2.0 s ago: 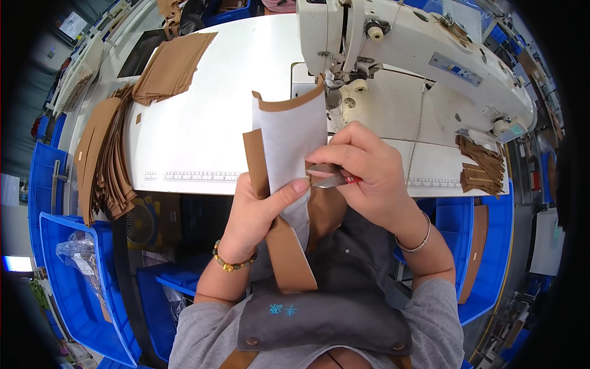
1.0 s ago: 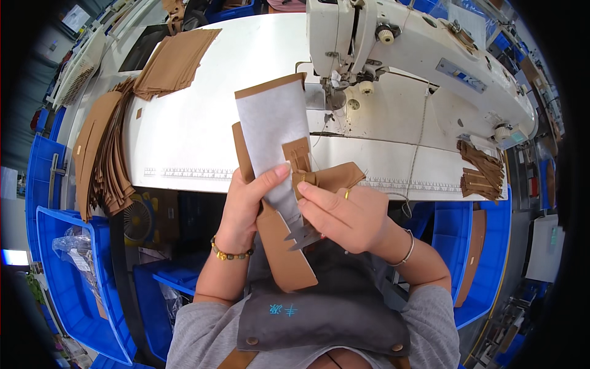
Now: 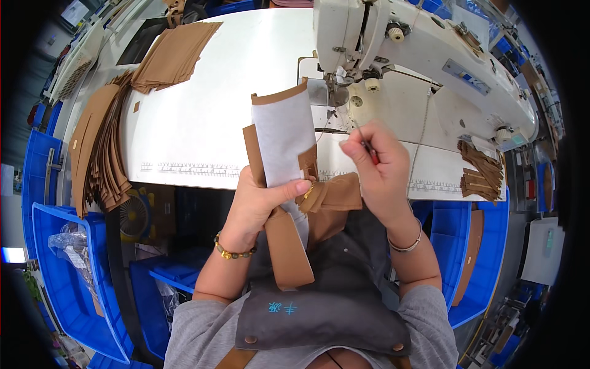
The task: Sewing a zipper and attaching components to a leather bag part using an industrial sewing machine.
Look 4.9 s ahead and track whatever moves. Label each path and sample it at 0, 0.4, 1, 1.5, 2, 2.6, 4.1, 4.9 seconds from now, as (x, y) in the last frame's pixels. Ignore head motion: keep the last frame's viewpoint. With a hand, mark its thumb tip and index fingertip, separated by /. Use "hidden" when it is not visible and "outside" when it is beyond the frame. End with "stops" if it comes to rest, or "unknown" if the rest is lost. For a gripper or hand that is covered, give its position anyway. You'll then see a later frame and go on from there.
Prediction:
brown bag panel with white lining: (290, 180) (295, 180) (290, 175) (284, 176) (286, 174) (288, 174) (247, 163) (225, 177)
red-handled thread snips: (371, 152) (334, 174) (353, 171) (330, 180) (339, 167) (342, 163) (416, 138) (416, 138)
left hand: (310, 185)/(302, 157) (315, 191)/(303, 156) (305, 180)/(298, 154) (306, 179)/(304, 172) (311, 175)/(306, 165) (308, 178)/(303, 163) (268, 207)/(276, 180) (286, 191)/(290, 194)
right hand: (340, 147)/(349, 151) (330, 167)/(314, 158) (326, 173)/(325, 162) (313, 183)/(311, 162) (317, 172)/(314, 157) (319, 170)/(321, 162) (349, 170)/(349, 155) (297, 221)/(296, 215)

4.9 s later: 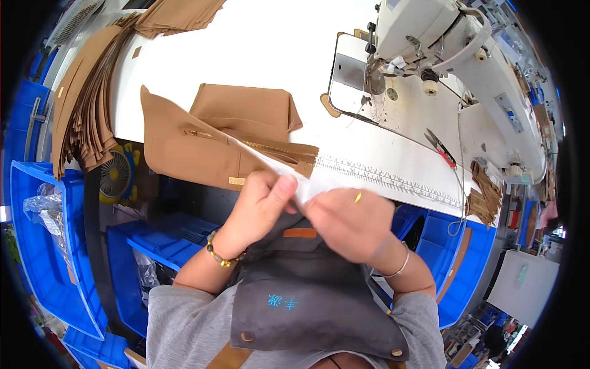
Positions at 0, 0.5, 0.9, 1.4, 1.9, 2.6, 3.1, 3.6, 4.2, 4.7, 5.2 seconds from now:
left hand: (307, 176)/(305, 178) (293, 179)/(300, 177) (300, 170)/(307, 167) (299, 176)/(305, 167) (300, 169)/(307, 167) (301, 171)/(308, 163) (301, 170)/(308, 171) (295, 167)/(300, 166) (299, 168)/(303, 165) stops
right hand: (314, 212)/(316, 207) (316, 186)/(310, 165) (317, 186)/(310, 162) (316, 175)/(313, 164) (315, 174)/(312, 163) (314, 175)/(311, 164) (313, 177)/(310, 163) (353, 145)/(352, 125) (309, 172)/(309, 160) (313, 162)/(313, 156) (327, 201)/(312, 185)

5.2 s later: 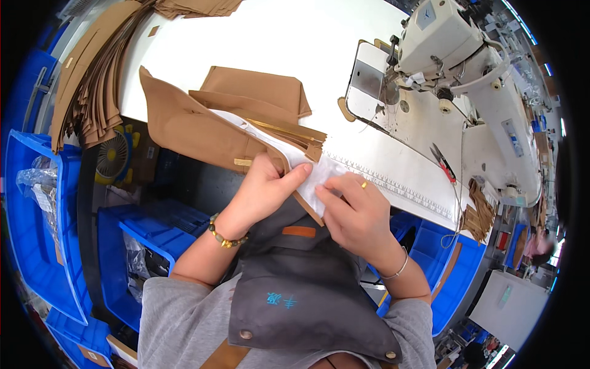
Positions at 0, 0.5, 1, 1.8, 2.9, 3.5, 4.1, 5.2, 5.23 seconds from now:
brown bag panel with white lining: (240, 134) (80, 194) (40, 207) stops
brown rectangular fabric piece: hidden hidden hidden outside (304, 143) (301, 194) (404, 172) (381, 150) (380, 150)
left hand: (309, 166)/(313, 162) (36, 274)/(39, 243) (60, 184)/(66, 191) (190, 21)/(186, 21) (246, 136)/(271, 131) (270, 188)/(297, 200) (361, 189)/(378, 152) (341, 104)/(370, 85) (341, 104)/(369, 85)
right hand: (332, 202)/(321, 185) (416, 149)/(414, 136) (409, 152)/(407, 143) (402, 178)/(410, 166) (412, 176)/(435, 158) (330, 184)/(330, 141) (421, 135)/(423, 118) (369, 145)/(378, 113) (369, 145)/(379, 113)

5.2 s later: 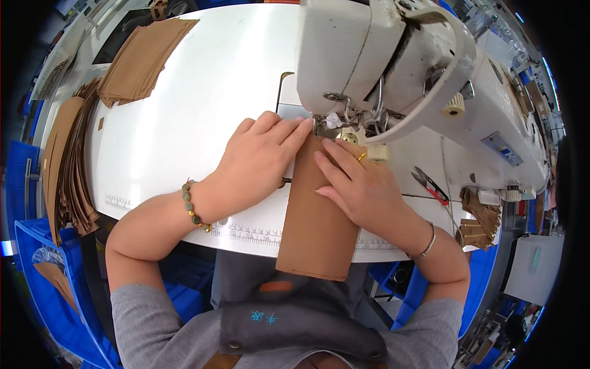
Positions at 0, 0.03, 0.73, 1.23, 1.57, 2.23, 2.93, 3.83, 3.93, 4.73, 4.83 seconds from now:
brown rectangular fabric piece: (320, 210) (319, 210) (319, 209) (316, 210) (322, 211) (326, 211) (329, 212) (329, 200) (329, 201) (337, 200) (339, 201)
left hand: (278, 158)/(304, 127) (278, 157)/(304, 126) (287, 164)/(294, 146) (285, 182)/(301, 160) (293, 196)/(309, 176) (301, 199)/(311, 161) (306, 202)/(314, 151) (277, 106)/(268, 72) (261, 92)/(253, 63) (285, 263)/(299, 254) (285, 258)/(300, 245)
right hand: (320, 195)/(322, 157) (320, 195)/(322, 156) (322, 194)/(322, 152) (322, 193)/(323, 153) (323, 193)/(323, 152) (336, 177)/(326, 157) (337, 179)/(329, 162) (341, 164)/(328, 147) (340, 164)/(328, 148) (315, 263)/(310, 251) (314, 262)/(311, 252)

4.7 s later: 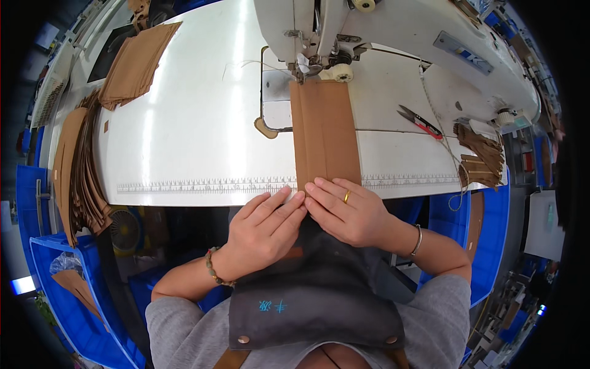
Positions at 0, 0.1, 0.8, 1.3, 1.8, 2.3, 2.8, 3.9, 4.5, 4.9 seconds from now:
brown rectangular fabric piece: (325, 138) (327, 138) (322, 151) (320, 155) (320, 156) (321, 155) (321, 155) (330, 160) (327, 154) (327, 153)
brown zipper with gold teeth: hidden hidden hidden hidden hidden hidden hidden (323, 113) (312, 135) (307, 136)
bunch of brown zippers: (478, 143) (478, 143) (478, 143) (471, 141) (461, 143) (466, 159) (468, 152) (479, 157) stops
left hand: (291, 217)/(303, 202) (290, 211)/(302, 192) (298, 167)/(300, 114) (300, 167)/(297, 113) (301, 167)/(297, 113) (300, 166)/(297, 113) (301, 167)/(298, 113) (310, 165)/(305, 116) (300, 169)/(300, 109) (300, 168)/(301, 108)
right hand: (321, 212)/(313, 198) (320, 211)/(314, 201) (335, 230)/(334, 220) (494, 158)/(495, 148) (478, 155)/(475, 136) (486, 175)/(483, 149) (487, 162)/(484, 142) (340, 148)/(334, 135) (325, 151)/(311, 135) (321, 151)/(306, 136)

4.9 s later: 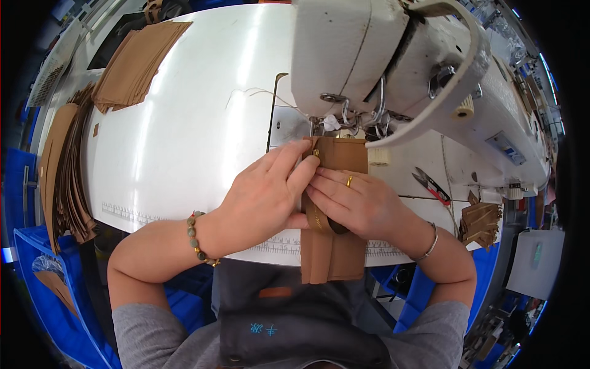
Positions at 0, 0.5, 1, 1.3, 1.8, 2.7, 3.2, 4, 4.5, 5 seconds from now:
brown rectangular fabric piece: (334, 212) (333, 213) (332, 215) (330, 215) (331, 210) (334, 206) (336, 204) (342, 189) (341, 196) (340, 201)
brown zipper with gold teeth: (315, 189) (316, 185) (316, 187) (316, 188) (317, 183) (320, 181) (322, 179) (317, 186) (318, 194) (316, 196)
left hand: (302, 220)/(314, 158) (301, 216)/(307, 158) (303, 216)/(312, 159) (302, 218)/(309, 164) (305, 211)/(313, 156) (307, 205)/(314, 152) (307, 198)/(317, 151) (299, 246)/(314, 218) (295, 254)/(317, 224) (291, 252)/(315, 226)
right hand: (327, 207)/(315, 190) (326, 199)/(320, 164) (325, 205)/(321, 162) (326, 204)/(324, 160) (325, 200)/(326, 157) (329, 189)/(329, 150) (331, 186)/(332, 148) (314, 275)/(311, 252) (328, 257)/(336, 234) (314, 192)/(323, 154)

